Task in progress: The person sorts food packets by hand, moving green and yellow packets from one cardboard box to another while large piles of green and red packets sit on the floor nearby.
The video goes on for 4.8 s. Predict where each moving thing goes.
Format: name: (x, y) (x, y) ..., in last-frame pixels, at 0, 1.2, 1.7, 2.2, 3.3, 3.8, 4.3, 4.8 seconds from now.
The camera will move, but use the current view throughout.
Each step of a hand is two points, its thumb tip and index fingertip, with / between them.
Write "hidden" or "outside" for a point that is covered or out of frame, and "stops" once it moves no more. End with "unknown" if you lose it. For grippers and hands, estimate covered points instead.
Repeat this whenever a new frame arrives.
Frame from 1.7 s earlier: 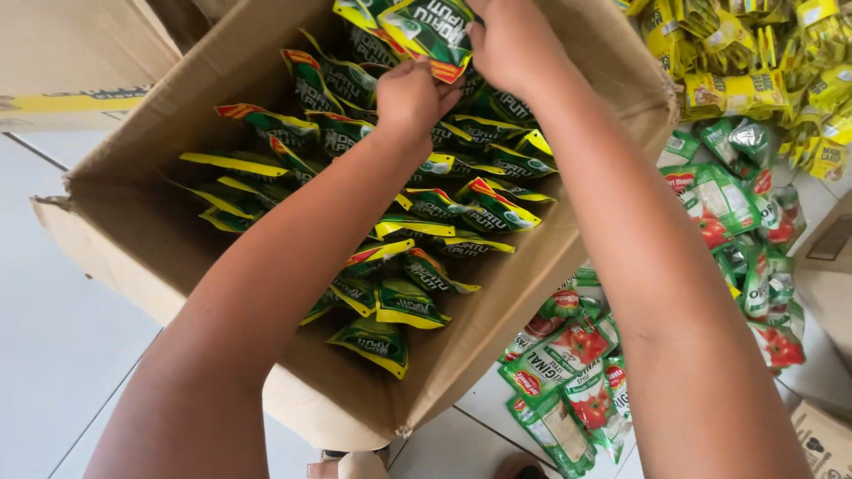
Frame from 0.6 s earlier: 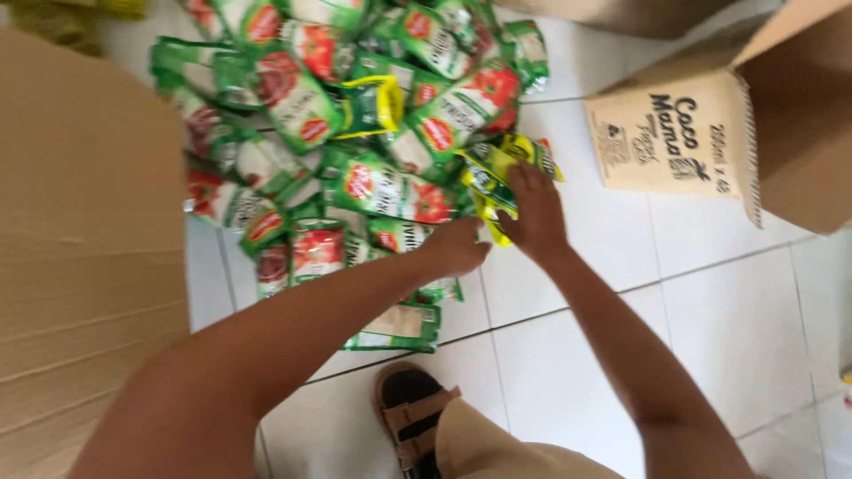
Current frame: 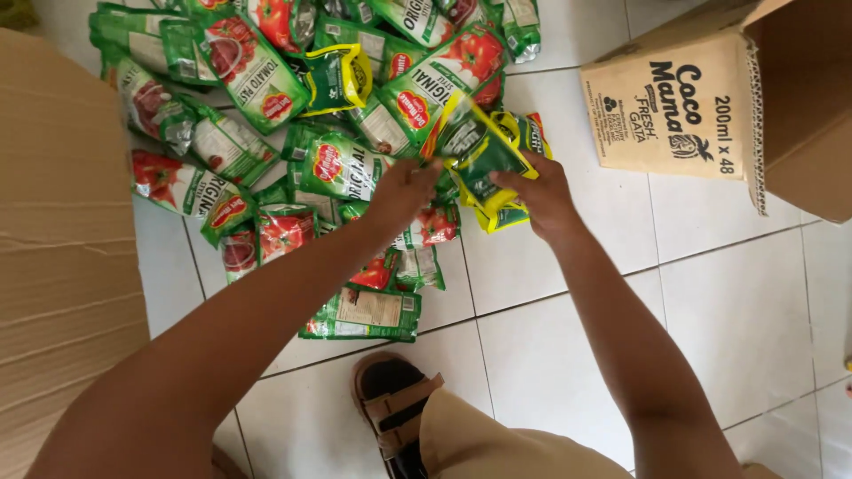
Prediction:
green and yellow Datu Puti pouch: (477, 153) outside outside hidden hidden hidden hidden outside
green and yellow Datu Puti pouch: hidden hidden hidden hidden (457, 148) (434, 185) (296, 243) outside
left hand: (443, 168)/(434, 180) outside outside outside (439, 243)/(425, 250) (403, 195)/(387, 142) (292, 191)/(284, 176) outside
right hand: (495, 179)/(496, 159) outside unknown

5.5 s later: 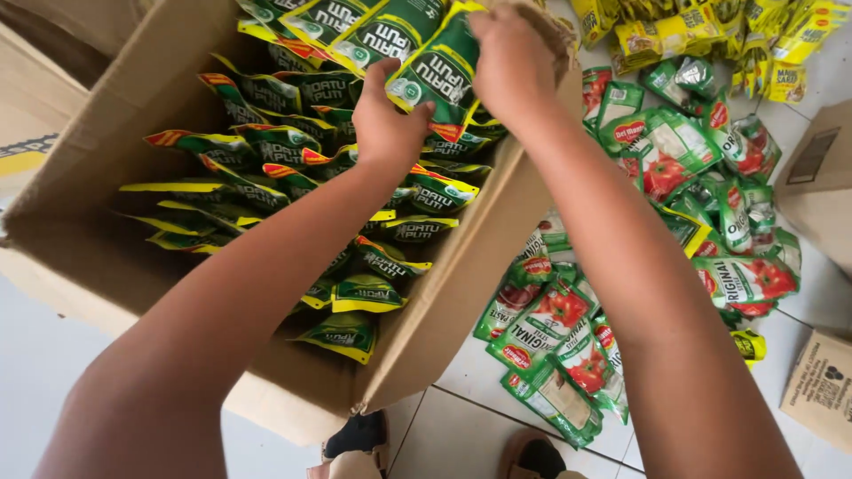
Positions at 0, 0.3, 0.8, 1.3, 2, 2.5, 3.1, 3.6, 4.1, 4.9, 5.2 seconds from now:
green and yellow Datu Puti pouch: (441, 73) (426, 74) (419, 64) stops
green and yellow Datu Puti pouch: (692, 392) (692, 392) (692, 392) (667, 370) (675, 396) (609, 356) (544, 105) (467, 87) (448, 97) stops
green and yellow Datu Puti pouch: hidden hidden hidden hidden hidden hidden (731, 380) (731, 380) (731, 380) (707, 388) (707, 402)
left hand: (429, 106)/(394, 63) (409, 100)/(361, 66) (611, 192)/(598, 176) (633, 385)/(625, 380) (748, 389)/(754, 374) (698, 331)/(678, 320) (532, 144)/(521, 125) (470, 107)/(430, 105) (441, 138)/(384, 98) (626, 420)/(605, 403) (649, 416)/(649, 357)
right hand: (490, 56)/(473, 26) (474, 57)/(457, 13) (713, 228)/(713, 221) (665, 386)/(699, 355) (754, 411)/(766, 388) (709, 365)/(727, 376) (611, 66)/(620, 27) (516, 50)/(523, 35) (640, 127)/(653, 121) (655, 406)/(681, 361) (704, 416)/(701, 381)

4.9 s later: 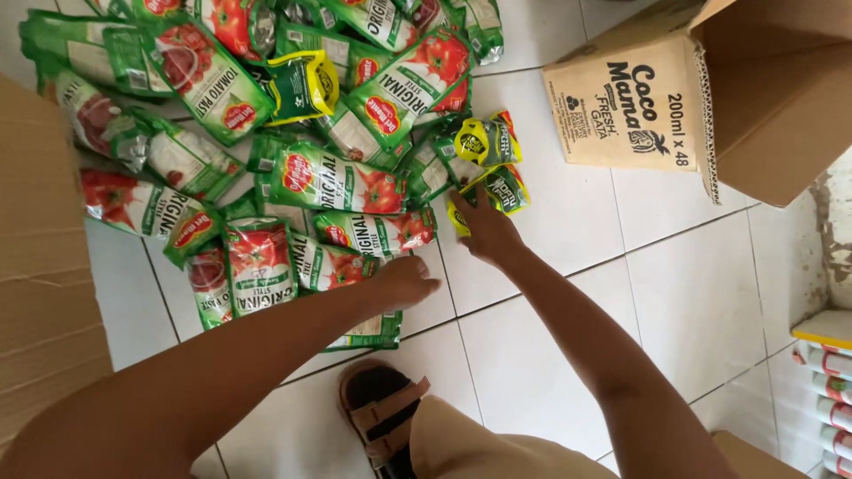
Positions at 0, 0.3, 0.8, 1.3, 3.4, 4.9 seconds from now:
green and yellow Datu Puti pouch: (490, 197) (480, 221) (391, 273) (232, 332) outside outside
green and yellow Datu Puti pouch: (298, 88) (298, 88) (298, 88) (298, 88) hidden (220, 191)
left hand: (439, 285)/(423, 279) (436, 278)/(411, 218) (398, 280)/(392, 253) (226, 336)/(258, 314) outside (169, 189)/(175, 188)
right hand: (459, 249)/(453, 191) (479, 240)/(462, 206) (433, 227)/(419, 208) (297, 265)/(292, 257) outside (257, 238)/(218, 197)

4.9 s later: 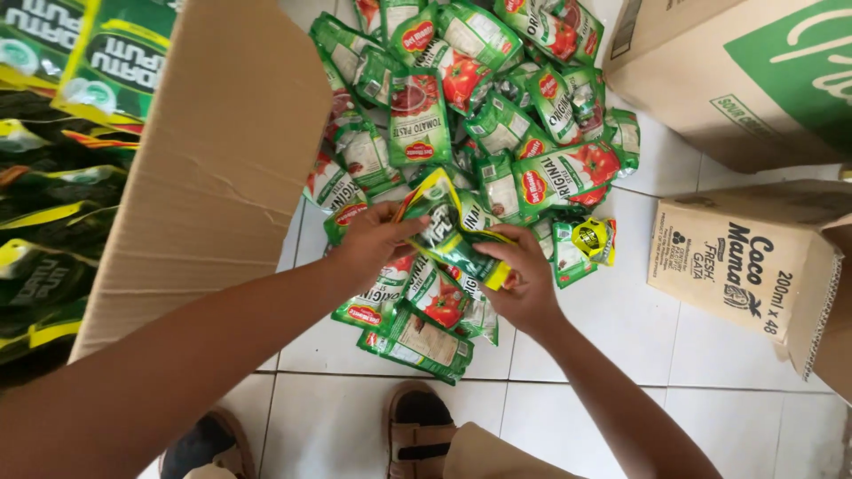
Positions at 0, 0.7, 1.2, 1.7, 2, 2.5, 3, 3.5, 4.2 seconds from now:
green and yellow Datu Puti pouch: (450, 233) (343, 156) outside outside stops
green and yellow Datu Puti pouch: (592, 239) (592, 239) (592, 239) (592, 239) (592, 239) (586, 235) (601, 253) (601, 265) (451, 271)
left hand: (424, 219)/(415, 216) (248, 153)/(286, 167) outside outside (260, 30)/(239, 32) (535, 302)/(514, 297) (503, 303)/(486, 299) (494, 296)/(480, 292) (446, 272)/(435, 266)
right hand: (480, 285)/(478, 247) (403, 127)/(392, 100) unknown

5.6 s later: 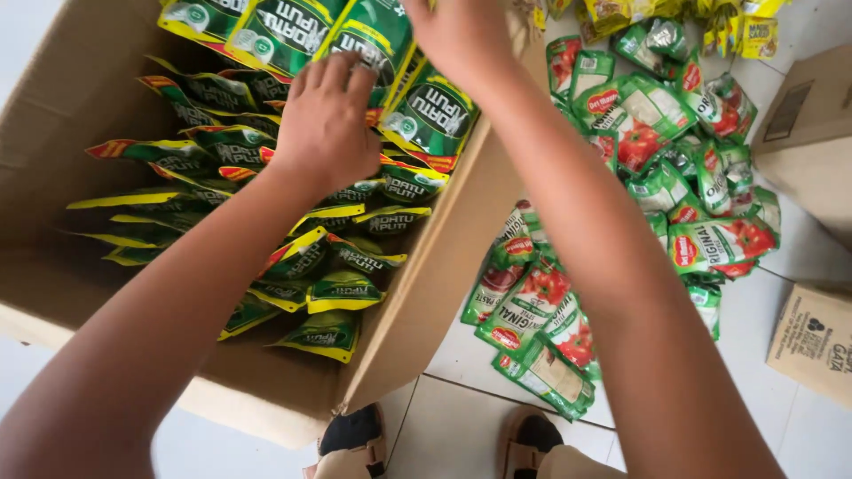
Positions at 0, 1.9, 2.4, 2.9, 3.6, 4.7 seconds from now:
Coco Mama cardboard box: (815, 343) (815, 343) (815, 343) outside outside (435, 329)
right hand: outside/(424, 1) (664, 300)/(649, 278) outside outside outside outside

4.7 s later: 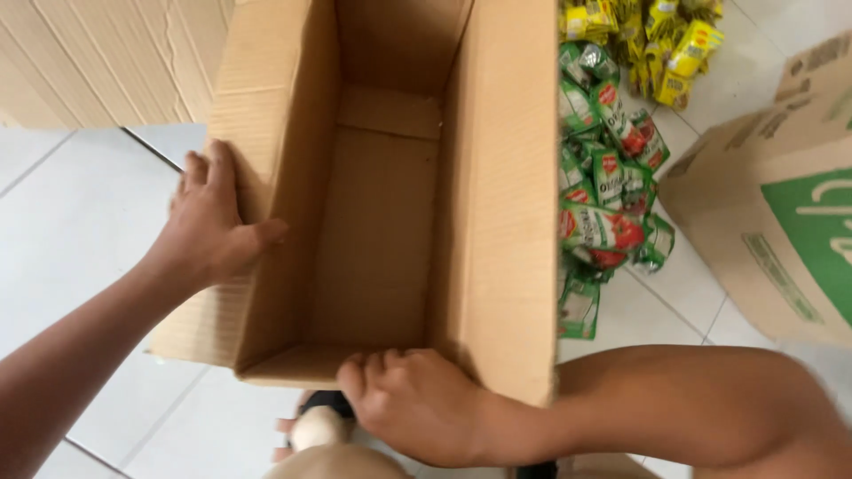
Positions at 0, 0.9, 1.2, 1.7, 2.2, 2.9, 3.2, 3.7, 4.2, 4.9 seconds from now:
Coco Mama cardboard box: (379, 200) (306, 255) (278, 287) (266, 295) (223, 339) (190, 375) (190, 375) (190, 375) (258, 254) (268, 260)
green and red Del Monte tomato sauce pouch: hidden hidden hidden hidden hidden hidden hidden (584, 279) (142, 222) (175, 165)
left hand: (282, 230)/(204, 139) (209, 238)/(181, 173) (202, 257)/(191, 181) (187, 236)/(205, 172) (118, 270)/(92, 197) (299, 273)/(287, 209) (462, 370)/(437, 279) (477, 341)/(442, 281) (127, 222)/(122, 205) (148, 150)/(149, 156)
right hand: (373, 398)/(371, 378) (417, 476)/(346, 381) (414, 435)/(349, 355) (304, 380)/(276, 311) (413, 201)/(410, 166) (449, 224)/(444, 200) (460, 276)/(439, 246) (641, 318)/(606, 274) (400, 132)/(386, 11) (428, 157)/(455, 148)

